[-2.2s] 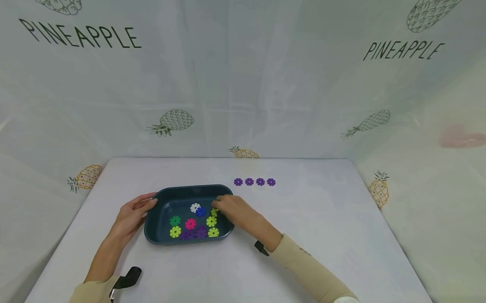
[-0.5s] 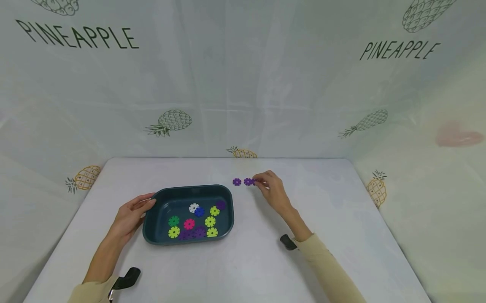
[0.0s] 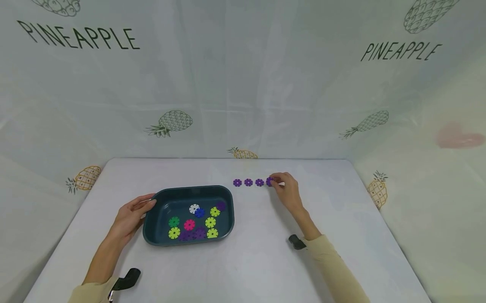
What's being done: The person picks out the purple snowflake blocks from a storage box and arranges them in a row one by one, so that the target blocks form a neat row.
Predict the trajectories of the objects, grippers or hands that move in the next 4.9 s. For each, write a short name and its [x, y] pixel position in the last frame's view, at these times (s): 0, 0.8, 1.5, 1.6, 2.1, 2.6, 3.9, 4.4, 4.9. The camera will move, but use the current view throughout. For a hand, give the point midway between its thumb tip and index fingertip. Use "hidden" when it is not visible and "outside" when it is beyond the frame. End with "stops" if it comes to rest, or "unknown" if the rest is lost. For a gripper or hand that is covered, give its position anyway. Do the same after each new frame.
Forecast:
purple snowflake block: [270, 181] [280, 182] stops
right hand: [273, 181] [285, 182] [282, 181] [280, 181] [268, 182] [249, 182] [216, 205] [221, 210] [218, 211]

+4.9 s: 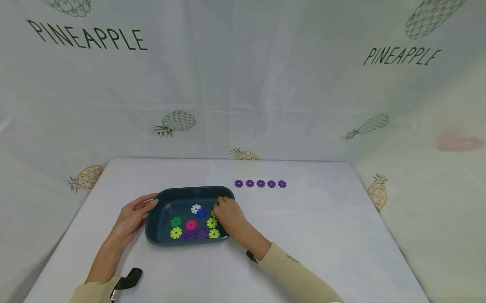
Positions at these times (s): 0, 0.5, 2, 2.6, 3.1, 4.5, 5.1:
purple snowflake block: hidden hidden [256, 181] [277, 179] [290, 181] [293, 184] [294, 184]
right hand: [220, 211] [212, 206] [258, 183] [279, 180] [293, 182] [296, 183] [291, 182]

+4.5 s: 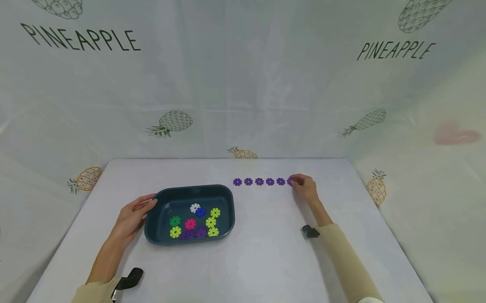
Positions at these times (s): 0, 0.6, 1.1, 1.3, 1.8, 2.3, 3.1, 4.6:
purple snowflake block: [201, 232] [201, 232] [201, 232] [201, 232] [201, 232] [201, 232] [200, 232] [225, 192]
right hand: [295, 180] [289, 179] [272, 181] [262, 182] [235, 189] [211, 203] [198, 234] [226, 194]

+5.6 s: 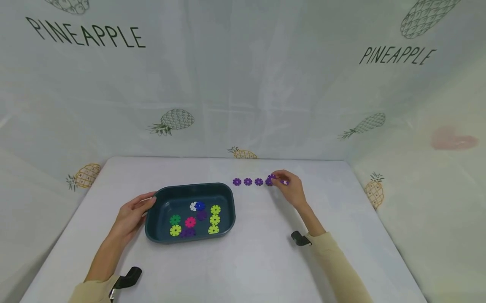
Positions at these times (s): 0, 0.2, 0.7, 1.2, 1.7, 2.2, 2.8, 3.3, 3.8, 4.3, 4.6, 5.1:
purple snowflake block: [272, 178] [279, 178] [294, 179] [303, 181] [301, 183] hidden hidden [300, 183] stops
right hand: [274, 179] [282, 179] [299, 181] [306, 181] [306, 183] [299, 180] [278, 182] [256, 185] [232, 191] [212, 200] [202, 207] [197, 220]

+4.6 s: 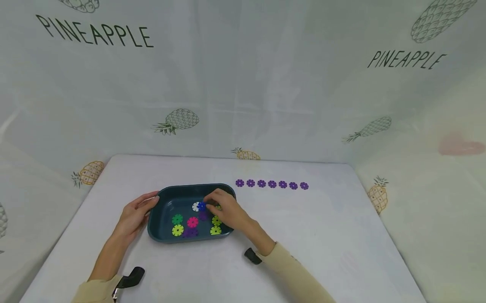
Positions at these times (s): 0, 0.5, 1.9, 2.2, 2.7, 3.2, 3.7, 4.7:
purple snowflake block: [204, 215] [204, 217] [209, 194] [215, 191] [237, 184] [258, 179] [278, 177] [313, 180]
right hand: [205, 207] [200, 220] [208, 197] [217, 193] [241, 185] [261, 181] [282, 178] [318, 182]

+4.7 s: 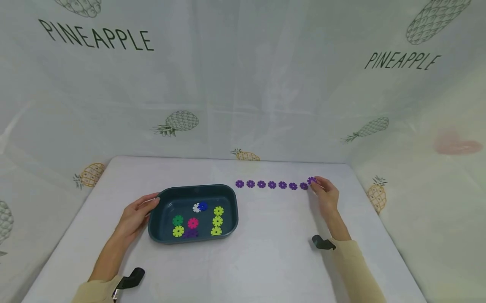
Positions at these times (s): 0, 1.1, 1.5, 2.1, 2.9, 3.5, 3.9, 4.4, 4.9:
right hand: [317, 182] [320, 185] [313, 183] [297, 184] [267, 188] [241, 193] [224, 201] [202, 216] [191, 230]

